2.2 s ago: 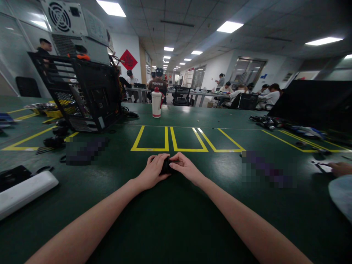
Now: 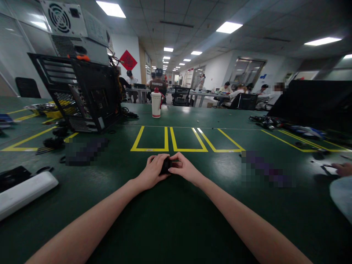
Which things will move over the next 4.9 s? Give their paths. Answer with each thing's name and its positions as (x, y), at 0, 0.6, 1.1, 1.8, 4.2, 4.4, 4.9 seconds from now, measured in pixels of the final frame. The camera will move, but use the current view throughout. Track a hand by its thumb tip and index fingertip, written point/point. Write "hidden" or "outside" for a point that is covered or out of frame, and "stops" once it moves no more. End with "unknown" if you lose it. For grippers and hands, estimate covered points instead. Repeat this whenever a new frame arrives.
black computer mouse: (165, 166) (165, 166) (166, 166) (149, 155) (92, 206) (138, 176) (168, 156)
left hand: (168, 174)/(171, 157) (168, 174)/(171, 157) (168, 174)/(171, 157) (156, 159)/(152, 148) (108, 202)/(112, 187) (144, 181)/(146, 167) (173, 162)/(171, 150)
right hand: (170, 170)/(170, 161) (170, 170)/(171, 161) (173, 170)/(170, 160) (174, 171)/(171, 161) (171, 163)/(169, 159) (169, 163)/(167, 160) (171, 155)/(170, 153)

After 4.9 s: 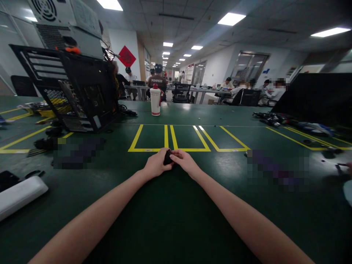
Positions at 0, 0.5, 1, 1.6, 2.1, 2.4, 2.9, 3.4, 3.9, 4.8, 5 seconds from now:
left hand: (173, 164)/(171, 151) (172, 171)/(173, 153) stops
right hand: (171, 157)/(170, 154) (172, 169)/(171, 159) (172, 165)/(171, 158) stops

